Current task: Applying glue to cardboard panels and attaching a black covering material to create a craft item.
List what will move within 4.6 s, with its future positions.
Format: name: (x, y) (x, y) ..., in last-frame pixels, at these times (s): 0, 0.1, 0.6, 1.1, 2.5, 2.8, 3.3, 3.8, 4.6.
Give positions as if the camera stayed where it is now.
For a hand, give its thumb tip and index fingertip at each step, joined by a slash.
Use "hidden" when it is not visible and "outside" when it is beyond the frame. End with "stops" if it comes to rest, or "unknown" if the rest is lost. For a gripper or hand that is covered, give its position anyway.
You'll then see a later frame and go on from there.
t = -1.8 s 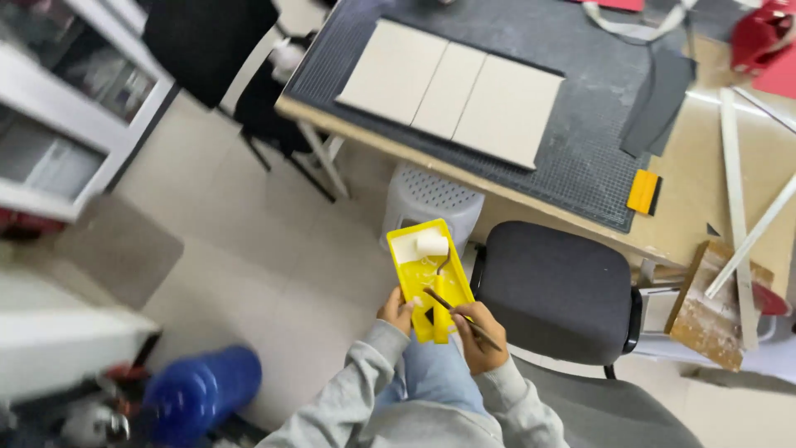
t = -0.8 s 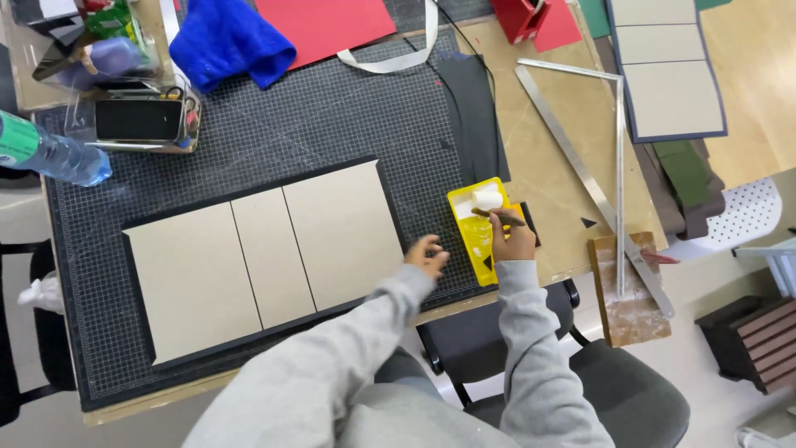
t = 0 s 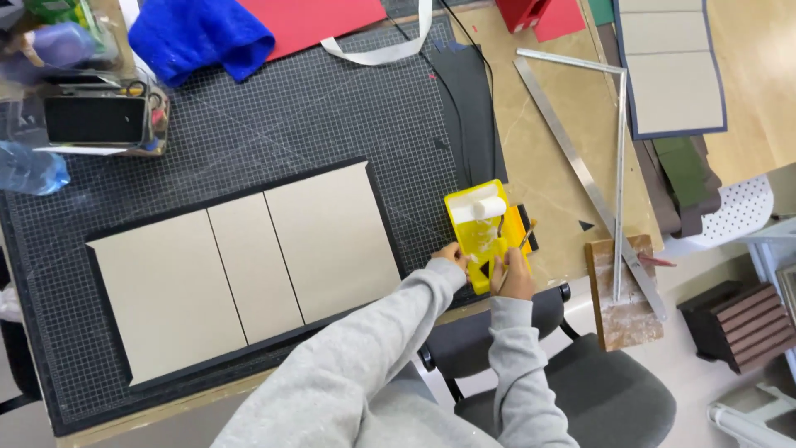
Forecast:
small paint roller with yellow handle: (490, 210) (495, 220) (497, 241) (486, 248) stops
wooden glue brush: (524, 241) (535, 249) (540, 276) (508, 242) (502, 228) (506, 231) (505, 235) (499, 247) (193, 340)
three-panel cardboard cover with black edging: (255, 269) (255, 269) (255, 269) (255, 269) (255, 269) (261, 277) (237, 290) (231, 307) (244, 294)
left hand: (472, 255)/(468, 259) (471, 254)/(469, 259) (462, 270)/(459, 265) (245, 254)/(251, 255) (150, 252)/(135, 226) (136, 259)/(135, 256) (83, 326)/(77, 316) (82, 325)/(84, 316) (151, 301)/(157, 311)
right hand: (497, 255)/(505, 264) (505, 264)/(516, 270) (506, 283)/(524, 291) (510, 245)/(500, 245) (506, 212)/(488, 216) (504, 216)/(494, 218) (501, 224)/(488, 228) (500, 234)/(487, 238) (167, 336)/(174, 326)

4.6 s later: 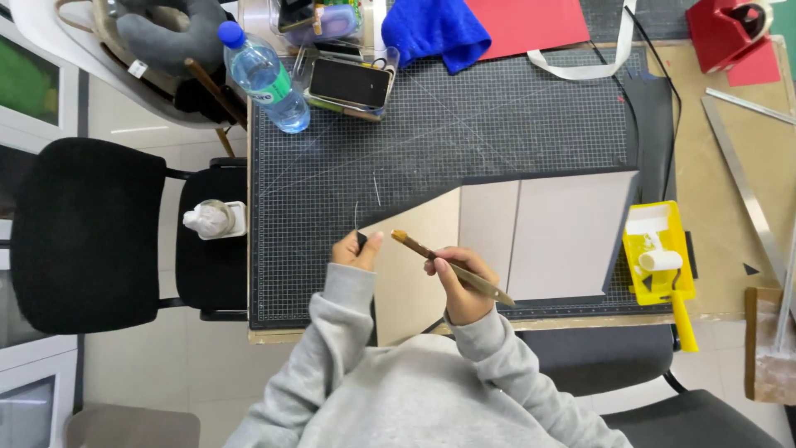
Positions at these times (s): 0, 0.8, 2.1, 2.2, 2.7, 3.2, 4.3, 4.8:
wooden glue brush: (454, 268) (445, 277) (427, 281) (439, 277) (423, 292) (431, 288) (450, 270) (447, 261)
three-panel cardboard cover with black edging: (488, 243) (488, 239) (496, 241) (495, 242) (494, 241) (499, 243) (508, 241) (505, 233)
left hand: (376, 236)/(377, 246) (390, 245)/(392, 232) (396, 245)/(398, 244) (399, 247)/(396, 239) (387, 244)/(389, 240) (391, 247)/(392, 257) (392, 237)/(396, 245) (391, 231)/(396, 236)
right hand: (435, 258)/(438, 252) (428, 260)/(427, 260) (409, 265)/(409, 265) (421, 260)/(420, 260) (407, 275)/(405, 276) (409, 270)/(409, 271) (436, 251)/(433, 254) (429, 243)/(428, 247)

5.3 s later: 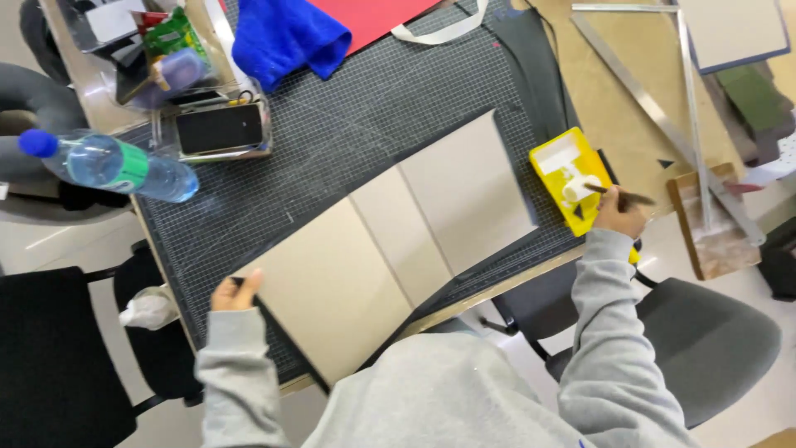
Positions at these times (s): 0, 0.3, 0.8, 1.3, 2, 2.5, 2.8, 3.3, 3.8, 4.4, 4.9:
wooden glue brush: (619, 194) (603, 168) (587, 162) (357, 234) (354, 258) (360, 255) (361, 253) (377, 239) (389, 237) (378, 249) (395, 227)
three-panel cardboard cover with black edging: (400, 236) (396, 249) (410, 247) (415, 242) (412, 243) (399, 245) (407, 244) stops
left hand: (261, 266)/(254, 267) (273, 282)/(263, 280) (294, 265)/(283, 266) (317, 272)/(310, 275) (316, 274)/(315, 277) (310, 266)/(307, 263) (314, 272)/(305, 269) (314, 282)/(298, 274) stops
right hand: (612, 188)/(612, 188) (599, 162)/(597, 171) (579, 151)/(571, 161) (349, 229)/(346, 233) (343, 250)/(339, 256) (351, 247)/(346, 253) (351, 247)/(348, 251) (368, 231)/(365, 236) (382, 229)/(376, 235) (370, 240)/(365, 248) (389, 218)/(384, 224)

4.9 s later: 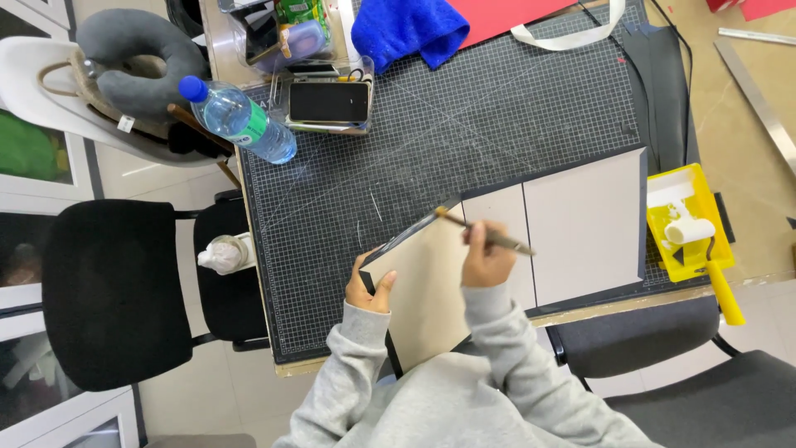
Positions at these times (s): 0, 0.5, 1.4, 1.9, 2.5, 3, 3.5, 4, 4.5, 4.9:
wooden glue brush: (485, 233) (493, 230) (480, 178) (516, 179) (714, 215) (567, 216) (421, 253) (432, 250) (392, 263) (424, 252)
three-panel cardboard cover with black edging: (498, 251) (499, 252) (480, 277) (478, 272) (470, 268) (475, 269) (466, 271) (458, 276) stops
left hand: (392, 270)/(382, 256) (393, 272)/(382, 257) (334, 268)/(324, 220) (396, 255)/(402, 231) (381, 256)/(385, 234) (389, 248)/(389, 229) (385, 249)/(388, 229) (379, 251)/(382, 234) (378, 252)/(376, 217) (376, 255)/(375, 216)
right hand: (481, 223)/(474, 228) (489, 221)/(479, 225) (470, 180)/(472, 175) (545, 177)/(540, 167) (713, 205)/(695, 226) (574, 201)/(549, 198) (413, 246)/(408, 251) (428, 242)/(425, 246) (385, 254)/(380, 257) (419, 243)/(417, 251)

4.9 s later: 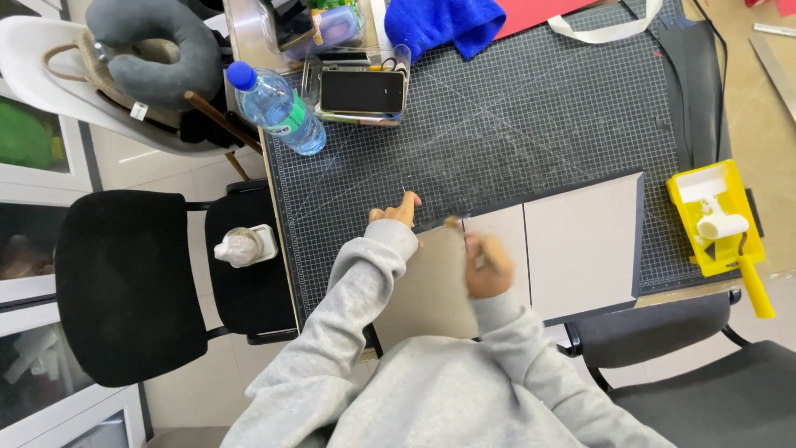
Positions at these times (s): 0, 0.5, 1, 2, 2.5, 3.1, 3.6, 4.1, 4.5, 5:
wooden glue brush: (474, 245) (507, 231) (498, 228) (750, 222) (633, 230) (537, 242) (528, 242) (530, 239) (515, 245) (620, 226)
three-panel cardboard cover with black edging: (498, 268) (495, 270) (494, 265) (498, 266) (516, 264) (521, 266) (521, 267) (520, 266) (516, 265) (512, 265)
left hand: (416, 248)/(415, 208) (415, 243)/(435, 217) (411, 241)/(427, 216) (429, 234)/(426, 215) (463, 230)/(463, 210) (479, 233)/(481, 212) (475, 238)/(476, 213) (473, 237)/(471, 192) (470, 237)/(477, 207) (466, 232)/(475, 211)
right hand: (470, 237)/(467, 245) (507, 228)/(499, 230) (499, 224)/(492, 226) (745, 209)/(738, 217) (632, 219)/(621, 224) (531, 234)/(528, 240) (527, 232)/(523, 240) (527, 232)/(523, 237) (512, 235)/(508, 240) (617, 213)/(614, 216)

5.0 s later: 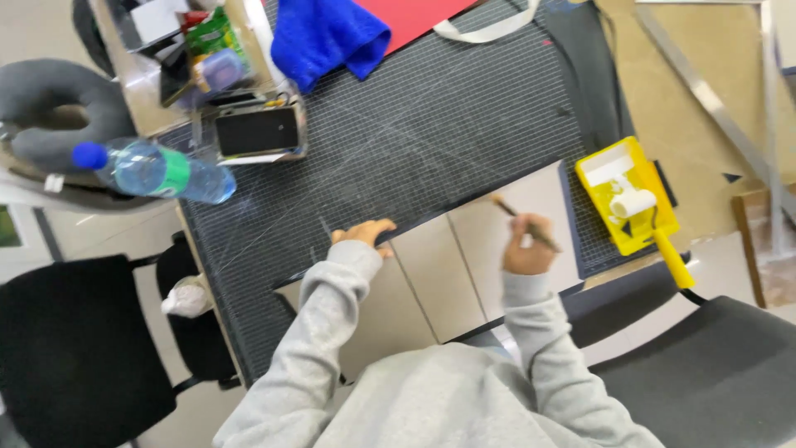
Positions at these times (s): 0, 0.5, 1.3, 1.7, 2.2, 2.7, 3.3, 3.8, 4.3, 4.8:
wooden glue brush: (526, 224) (651, 182) (514, 222) (483, 222) (450, 236) (422, 254) (451, 236) (570, 206) (670, 179) (657, 183)
three-panel cardboard cover with black edging: (438, 277) (448, 269) (449, 272) (429, 280) (419, 288) (416, 289) (418, 288) (421, 287) (433, 283) (447, 279)
left hand: (387, 253)/(394, 230) (413, 237)/(404, 220) (416, 238)/(414, 219) (401, 245)/(399, 224) (392, 252)/(388, 232) (387, 254)/(383, 235) (388, 255)/(384, 240) (383, 254)/(396, 222) (439, 225)/(416, 214) (449, 222)/(434, 210)
right hand: (522, 212)/(519, 215) (649, 171)/(644, 182) (505, 212)/(503, 218) (478, 214)/(476, 218) (446, 232)/(443, 236) (419, 249)/(417, 254) (449, 234)/(446, 237) (571, 198)/(567, 202) (668, 171)/(660, 182) (655, 170)/(648, 173)

